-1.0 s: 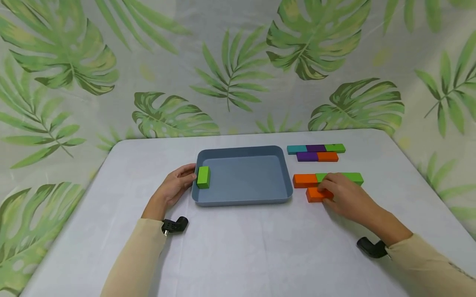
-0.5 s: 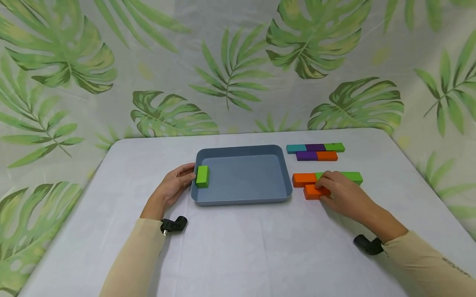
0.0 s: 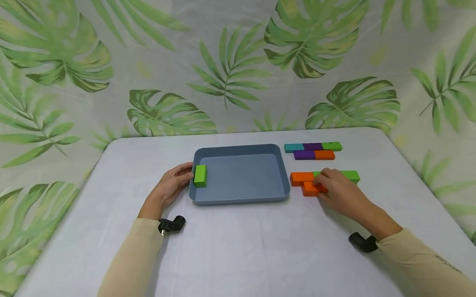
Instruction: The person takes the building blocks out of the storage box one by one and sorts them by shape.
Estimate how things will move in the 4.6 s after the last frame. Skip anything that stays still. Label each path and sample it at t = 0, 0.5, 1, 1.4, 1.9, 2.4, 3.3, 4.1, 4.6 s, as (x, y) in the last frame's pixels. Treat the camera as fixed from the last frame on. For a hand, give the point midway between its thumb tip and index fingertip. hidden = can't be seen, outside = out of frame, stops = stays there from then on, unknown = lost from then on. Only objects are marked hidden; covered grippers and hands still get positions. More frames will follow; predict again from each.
green rectangular block: (200, 175) (200, 175) (200, 175) (200, 175) (199, 176) (202, 177) (235, 159) (342, 172) (344, 195)
right hand: (320, 191) (305, 188) (233, 164) (210, 167) (201, 172) (200, 175) (235, 157) (340, 171) (345, 195)

